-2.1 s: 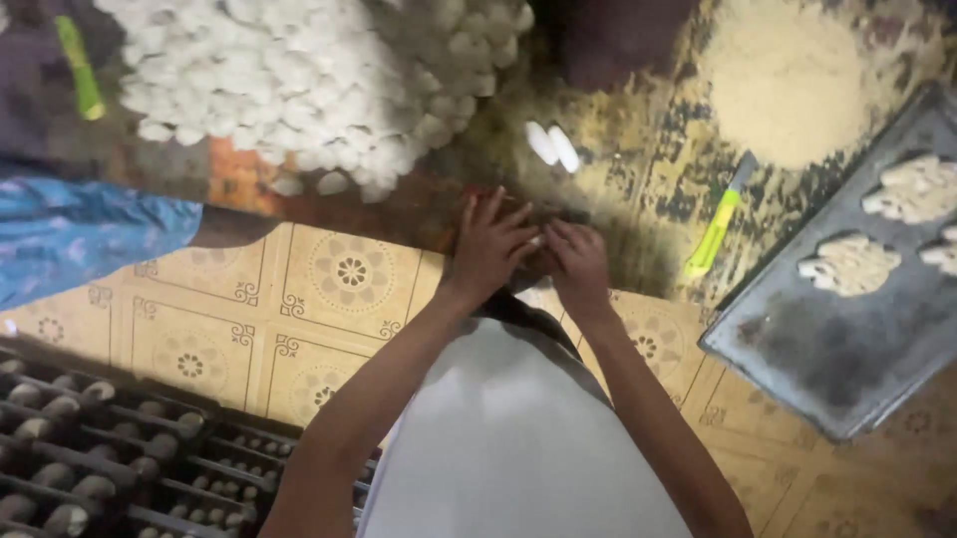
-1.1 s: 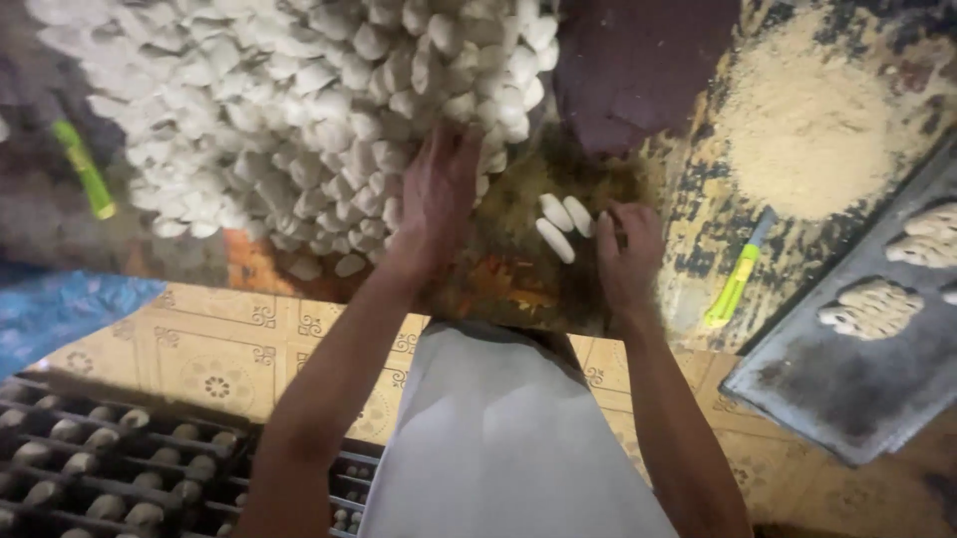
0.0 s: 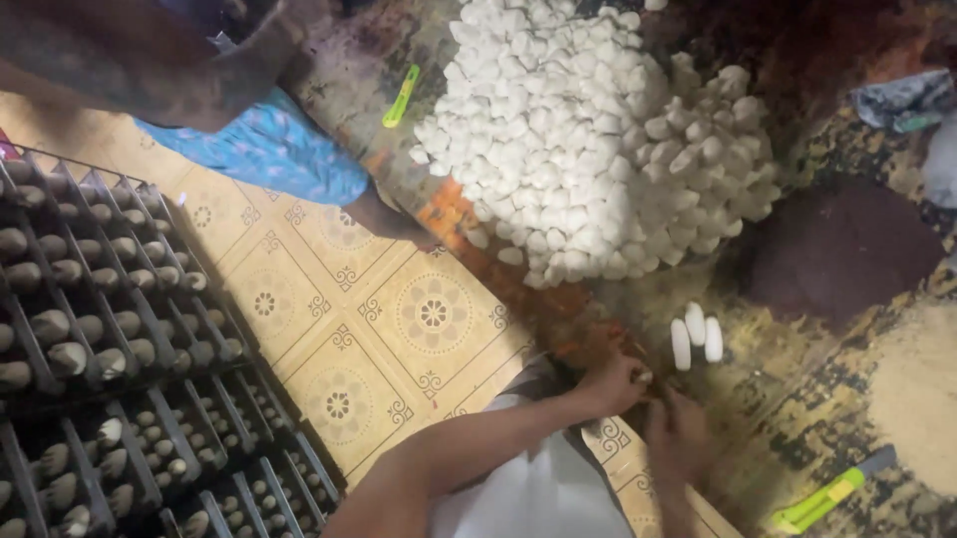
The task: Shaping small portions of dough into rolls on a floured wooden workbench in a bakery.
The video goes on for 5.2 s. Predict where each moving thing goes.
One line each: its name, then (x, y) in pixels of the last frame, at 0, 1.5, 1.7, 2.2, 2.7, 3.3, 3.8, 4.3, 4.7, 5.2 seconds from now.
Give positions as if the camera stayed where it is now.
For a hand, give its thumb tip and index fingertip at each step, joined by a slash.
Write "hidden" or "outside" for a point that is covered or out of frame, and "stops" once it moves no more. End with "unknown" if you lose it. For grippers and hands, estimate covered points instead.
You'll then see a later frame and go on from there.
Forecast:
small white dough piece: (643, 377) (642, 396) (653, 383) (650, 394) (645, 402) (694, 374) (698, 364) stops
small white dough piece: hidden hidden hidden hidden hidden hidden hidden (690, 306) (655, 359) (648, 384)
left hand: (650, 380)/(644, 390) (633, 400)/(652, 386) (644, 398)/(659, 379) (643, 401)/(652, 391) (636, 402)/(653, 385) (666, 368)/(683, 356) (674, 248)/(689, 235) (639, 352)/(643, 331) (650, 371)/(649, 365) (651, 393)/(644, 401)
right hand: (664, 403)/(670, 383) (647, 404)/(658, 397) (657, 401)/(665, 380) (659, 412)/(664, 398) (657, 424)/(660, 403) (695, 392)/(704, 395) (752, 367)/(752, 370) (825, 316)/(845, 309) (797, 327)/(803, 329) (642, 416)/(656, 385)

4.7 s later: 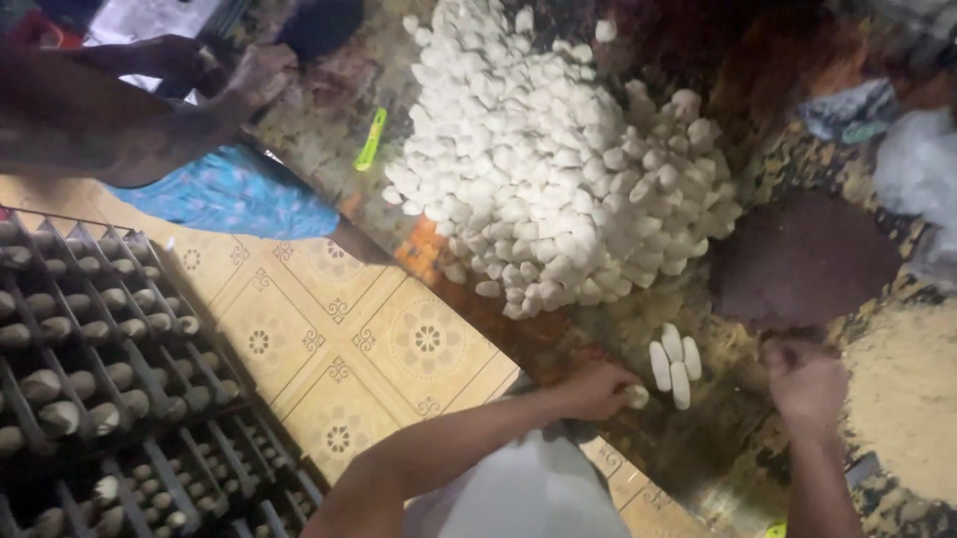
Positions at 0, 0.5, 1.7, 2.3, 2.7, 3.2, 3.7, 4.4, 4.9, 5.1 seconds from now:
small white dough piece: (636, 396) (640, 405) (635, 410) (640, 416) (638, 423) (635, 416) (647, 416) (654, 395) stops
left hand: (637, 399)/(637, 392) (639, 423)/(633, 431) (623, 418)/(634, 406) (632, 425)/(642, 408) (632, 433)/(646, 417) (627, 428)/(637, 418) (682, 478)/(702, 449) (802, 439)/(818, 422) (666, 262)/(664, 250) (591, 243)/(593, 208)
right hand: (778, 345)/(785, 346) (635, 444)/(645, 414) (639, 424)/(641, 409) (654, 426)/(647, 411) (648, 439)/(648, 419) (636, 435)/(641, 421) (647, 432)/(657, 429) (759, 387)/(765, 386) (825, 333)/(828, 330) (816, 338)/(826, 358)

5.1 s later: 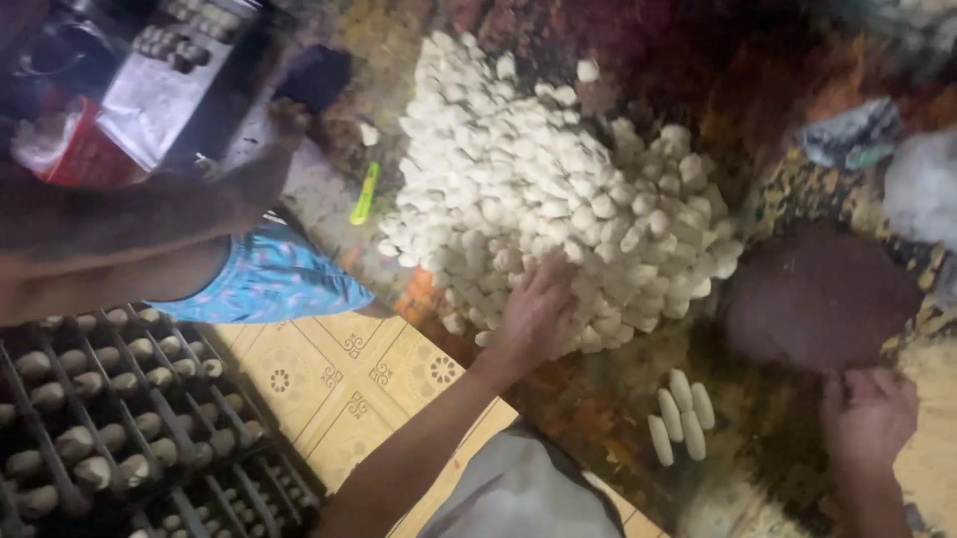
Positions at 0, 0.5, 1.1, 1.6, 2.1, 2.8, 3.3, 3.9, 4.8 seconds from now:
small white dough piece: hidden hidden (619, 463) (644, 484) (642, 480) (633, 483) (641, 481) (642, 492) (638, 503)
left hand: (579, 298)/(578, 265) (554, 291)/(553, 274) (627, 474)/(631, 456) (656, 489)/(645, 497) (644, 472)/(645, 477) (626, 479)/(639, 469) (627, 486)/(643, 471) (632, 497)/(643, 485) (643, 508)/(655, 490)
right hand: (833, 372)/(845, 393) (815, 373)/(833, 378) (781, 465)/(782, 464) (676, 513)/(681, 487) (653, 497)/(641, 482) (636, 482)/(642, 463) (642, 488)/(648, 482) (645, 498)/(651, 484) (640, 505)/(655, 499)

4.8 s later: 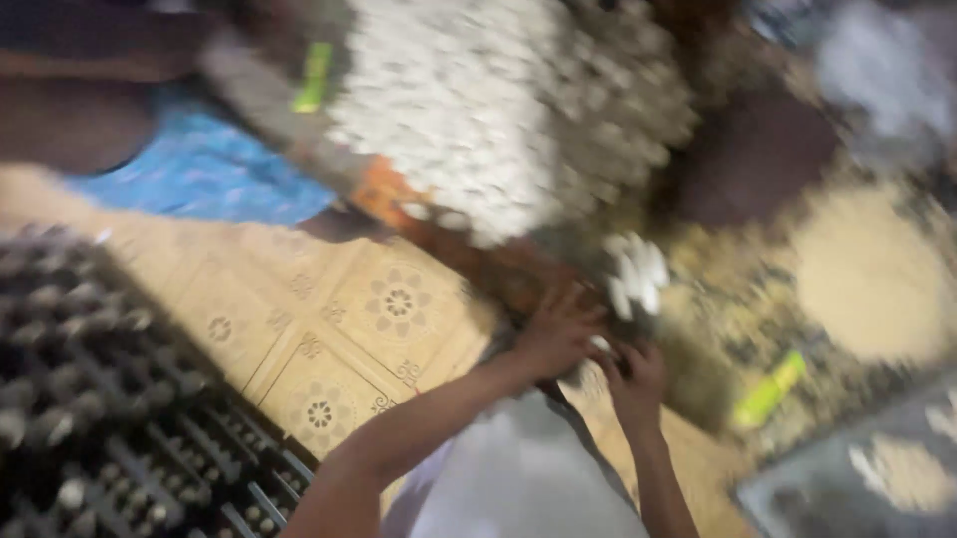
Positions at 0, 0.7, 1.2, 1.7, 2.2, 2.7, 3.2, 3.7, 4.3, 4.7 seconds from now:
green utility knife: (773, 387) (773, 387) (745, 376) (719, 366) (656, 317) (646, 335) (651, 304) (639, 347) (622, 369) (624, 320)
small white dough piece: (600, 344) (630, 289) (639, 311) (639, 311) hidden hidden hidden hidden hidden hidden
small white dough piece: (616, 245) (619, 241) (621, 238) (592, 220) stops
left hand: (605, 345)/(615, 330) (612, 299)/(626, 287) (625, 253)/(627, 230) (653, 283)/(671, 249) (647, 284)/(666, 254) (652, 289)/(667, 262) (649, 277)/(665, 254) (640, 282)/(658, 259) (634, 289)/(645, 267) (624, 284)/(638, 260)
right hand: (601, 349)/(614, 342) (640, 309)/(649, 308) unknown

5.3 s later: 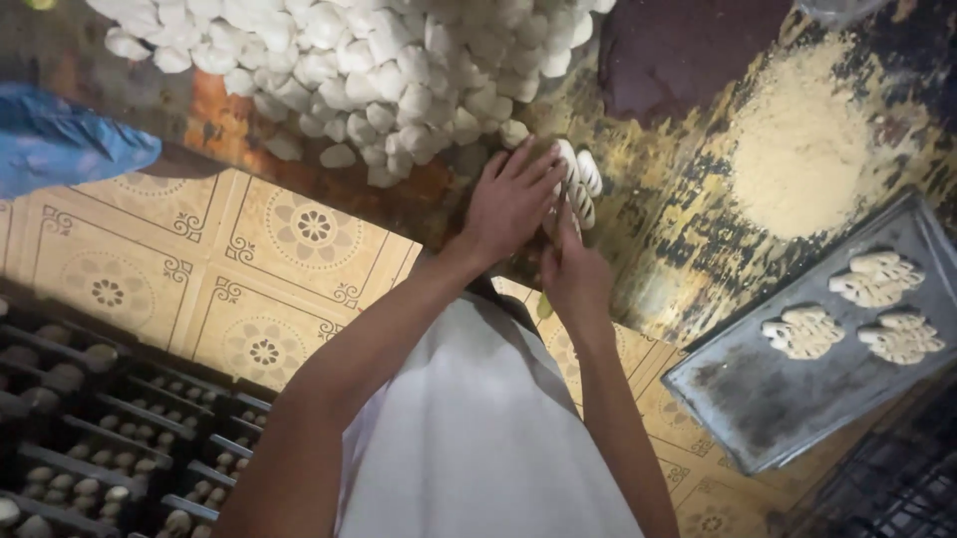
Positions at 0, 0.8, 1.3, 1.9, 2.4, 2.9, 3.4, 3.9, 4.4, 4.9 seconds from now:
green utility knife: (556, 251) (539, 239) (663, 253) (673, 264) stops
cluster of dough rolls: (573, 184) (573, 184) (573, 184) (566, 197) (594, 227) (699, 184) (754, 138) (812, 186) (844, 367) (824, 378)
left hand: (556, 193)/(566, 165) (540, 203)/(545, 180) (543, 231)/(578, 156) (535, 188)/(597, 155) (593, 241)/(657, 197) (774, 145)/(747, 142) (776, 154)/(817, 125) (830, 197)/(824, 190) (849, 368)/(869, 358) (677, 248)/(697, 227)
right hand: (539, 244)/(555, 194) (528, 241)/(544, 202) (662, 254)/(693, 234) (535, 243)/(606, 188) (577, 239)/(629, 205) (676, 287)/(729, 273) (714, 345)/(747, 331) (831, 359)/(851, 348) (869, 415)/(876, 414) (690, 313)/(720, 296)

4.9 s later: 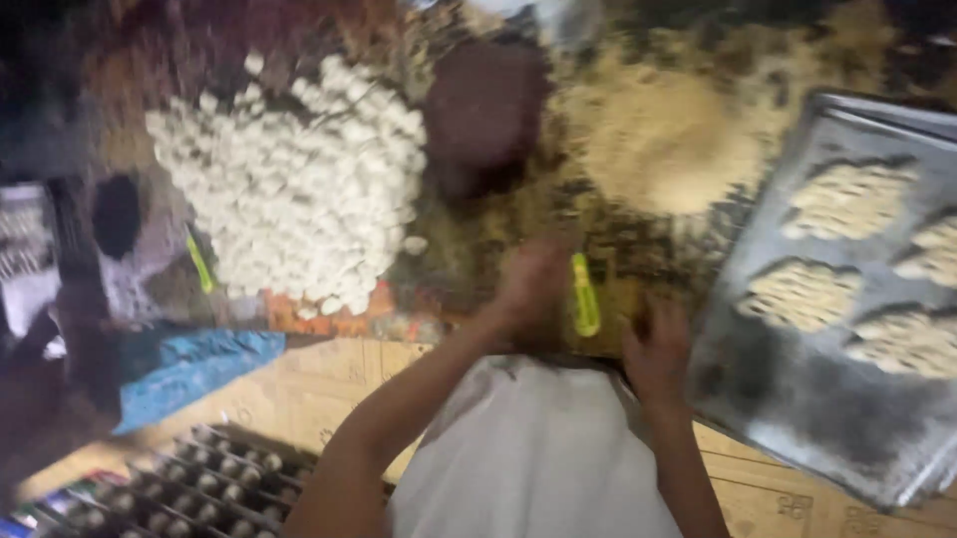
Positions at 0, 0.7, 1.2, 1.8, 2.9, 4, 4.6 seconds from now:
small white dough piece: (414, 245) (437, 258) (431, 260) (449, 279) (479, 274) (468, 292) (458, 277)
left hand: (566, 268)/(574, 243) (440, 269)/(446, 252) (428, 263)/(444, 255) (455, 291)/(462, 297) (478, 285)/(481, 264) (473, 301)/(475, 280) (404, 257)/(397, 240)
right hand: (622, 319)/(647, 293) (499, 195)/(505, 188) (522, 176)/(525, 171) (482, 300)/(478, 277) (479, 279)/(492, 269) (478, 299)/(471, 283) (470, 288)/(468, 284)

